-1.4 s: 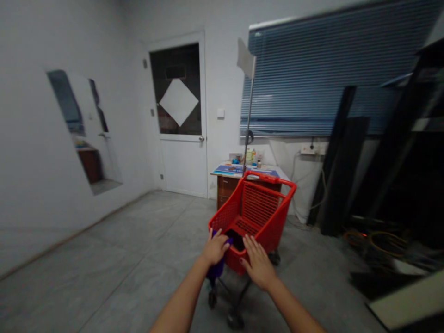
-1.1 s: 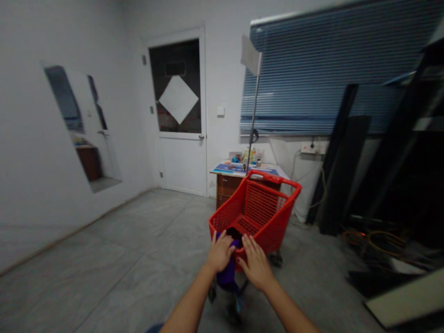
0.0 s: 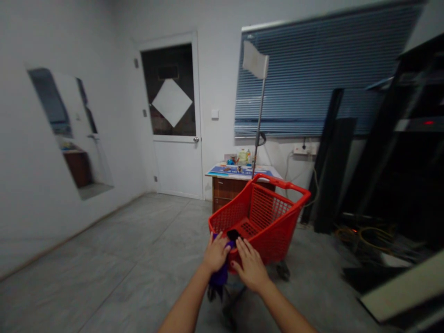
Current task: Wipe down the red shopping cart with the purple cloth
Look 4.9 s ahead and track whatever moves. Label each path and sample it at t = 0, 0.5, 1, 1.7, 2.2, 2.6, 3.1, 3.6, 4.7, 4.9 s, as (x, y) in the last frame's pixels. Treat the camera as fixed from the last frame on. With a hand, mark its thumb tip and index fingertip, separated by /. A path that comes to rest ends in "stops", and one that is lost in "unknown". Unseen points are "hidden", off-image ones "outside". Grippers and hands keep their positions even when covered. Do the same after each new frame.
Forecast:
red shopping cart: (257, 225) (257, 224) (264, 228) (269, 231) (274, 232) (275, 234) (278, 236) (277, 236) (278, 234) (276, 231)
purple cloth: (219, 267) (218, 266) (227, 272) (221, 262) (226, 262) (227, 265) (229, 263) (228, 264) (231, 262) (230, 260)
left hand: (229, 245)/(231, 239) (227, 245)/(230, 238) (230, 245)/(232, 238) (224, 247)/(229, 236) (231, 245)/(234, 234) (237, 242)/(239, 232) (239, 242)/(241, 234) (238, 241)/(241, 235) (240, 241)/(242, 235) (237, 239)/(240, 233)
right hand: (232, 260)/(236, 240) (244, 245)/(247, 234) (238, 249)/(245, 233) (241, 247)/(245, 233) (243, 249)/(247, 235) (243, 251)/(247, 235) (244, 253)/(248, 237) (244, 254)/(247, 237) (249, 251)/(252, 235) (259, 245)/(263, 232)

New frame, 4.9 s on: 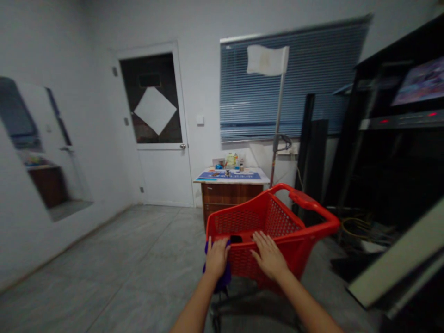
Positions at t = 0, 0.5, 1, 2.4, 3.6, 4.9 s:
red shopping cart: (264, 233) (263, 233) (262, 232) (249, 235) stops
purple cloth: (220, 269) (227, 269) (230, 268) (218, 264) (220, 260) (239, 266)
left hand: (227, 246)/(229, 239) (235, 246)/(237, 240) (238, 243)/(240, 239) (227, 244)/(229, 237) (231, 244)/(233, 237) (244, 244)/(247, 235)
right hand: (248, 250)/(252, 235) (248, 255)/(251, 238) (246, 254)/(250, 238) (244, 254)/(247, 236) (241, 257)/(244, 237) (248, 253)/(249, 234)

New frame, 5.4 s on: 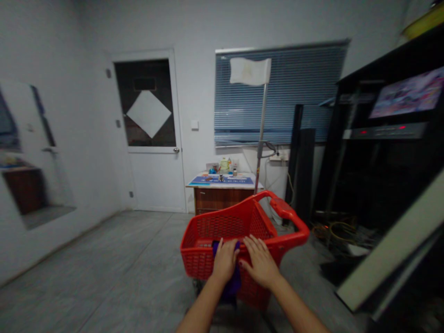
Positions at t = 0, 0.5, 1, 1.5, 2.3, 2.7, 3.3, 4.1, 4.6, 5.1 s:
purple cloth: (230, 272) (222, 271) (228, 273) (230, 274) (239, 270) (228, 272) (232, 270) (236, 271) (237, 271) (248, 270)
left hand: (235, 250)/(239, 241) (228, 248)/(231, 240) (235, 248)/(238, 239) (238, 249)/(240, 239) (244, 247)/(245, 238) (236, 247)/(237, 239) (239, 247)/(241, 238) (241, 247)/(244, 237) (241, 247)/(245, 236) (251, 247)/(255, 235)
right hand: (241, 261)/(244, 240) (248, 256)/(252, 235) (248, 258)/(251, 237) (248, 258)/(251, 237) (247, 256)/(250, 237) (255, 252)/(258, 235) (255, 254)/(257, 235) (254, 254)/(255, 235) (255, 251)/(257, 232) (263, 250)/(263, 231)

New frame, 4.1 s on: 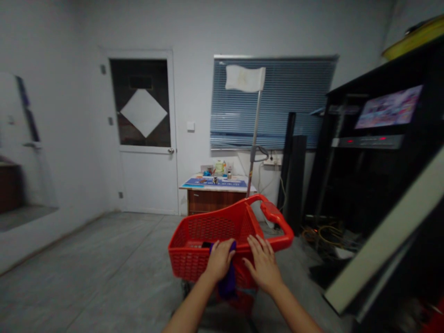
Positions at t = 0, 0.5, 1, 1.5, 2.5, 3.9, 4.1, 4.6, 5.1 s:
red shopping cart: (228, 240) (227, 240) (225, 239) (224, 239) (222, 240) (216, 236) stops
purple cloth: (226, 275) (228, 274) (239, 273) (242, 273) (239, 272) (228, 272) stops
left hand: (232, 251)/(236, 240) (232, 250)/(237, 239) (242, 250)/(246, 239) (247, 250)/(250, 237) (242, 249)/(245, 237) (235, 245)/(239, 234) (232, 245)/(236, 233) (235, 243)/(238, 232) (234, 241)/(237, 230)
right hand: (245, 257)/(247, 238) (246, 255)/(248, 235) (253, 253)/(255, 234) (252, 252)/(254, 234) (248, 256)/(250, 235) (238, 250)/(242, 232) (247, 249)/(250, 230) (250, 246)/(254, 230) (243, 246)/(248, 230)

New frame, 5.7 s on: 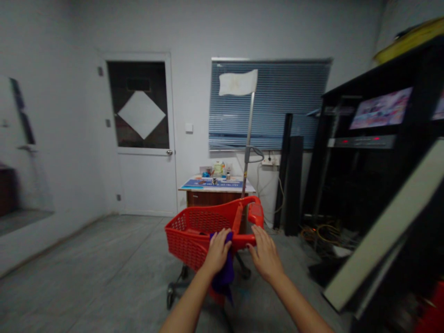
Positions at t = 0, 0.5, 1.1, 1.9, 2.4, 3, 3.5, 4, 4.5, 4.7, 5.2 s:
red shopping cart: (214, 234) (214, 235) (214, 233) (215, 234) (216, 234) (220, 231) (222, 232) (224, 232) (227, 231) stops
purple cloth: (223, 268) (227, 268) (222, 265) (226, 269) (223, 269) (213, 267) (213, 266) (211, 264) (198, 254) stops
left hand: (228, 242)/(231, 231) (231, 244)/(234, 231) (226, 241)/(230, 230) (230, 242)/(233, 231) (229, 244)/(231, 232) (219, 240)/(222, 231) (219, 240)/(222, 231) (220, 244)/(224, 233) (217, 246)/(225, 232) (213, 244)/(219, 231) (209, 240)/(214, 228)
right hand: (248, 244)/(251, 227) (246, 245)/(250, 227) (238, 245)/(244, 227) (241, 243)/(242, 226) (237, 245)/(239, 227) (240, 243)/(238, 227) (235, 243)/(237, 226) (237, 241)/(238, 223) (235, 240)/(234, 224) (234, 239)/(232, 224) (229, 240)/(228, 224)

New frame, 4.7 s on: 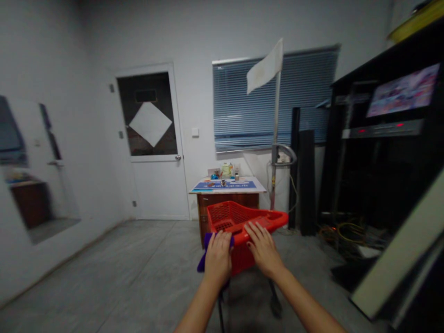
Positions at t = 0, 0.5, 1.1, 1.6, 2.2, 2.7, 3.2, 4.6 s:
purple cloth: (210, 254) (212, 254) (216, 262) (216, 259) (209, 260) (203, 258) (202, 258) (214, 259)
left hand: (227, 247)/(233, 234) (223, 243)/(227, 231) (223, 242)/(228, 231) (223, 240)/(225, 229) (225, 243)/(229, 231) (219, 238)/(222, 229) (218, 240)/(221, 229) (225, 235)/(227, 223)
right hand: (249, 241)/(245, 226) (243, 242)/(241, 226) (241, 242)/(240, 226) (238, 245)/(240, 225) (236, 246)/(240, 227) (239, 246)/(238, 228) (234, 248)/(233, 229) (245, 245)/(245, 227)

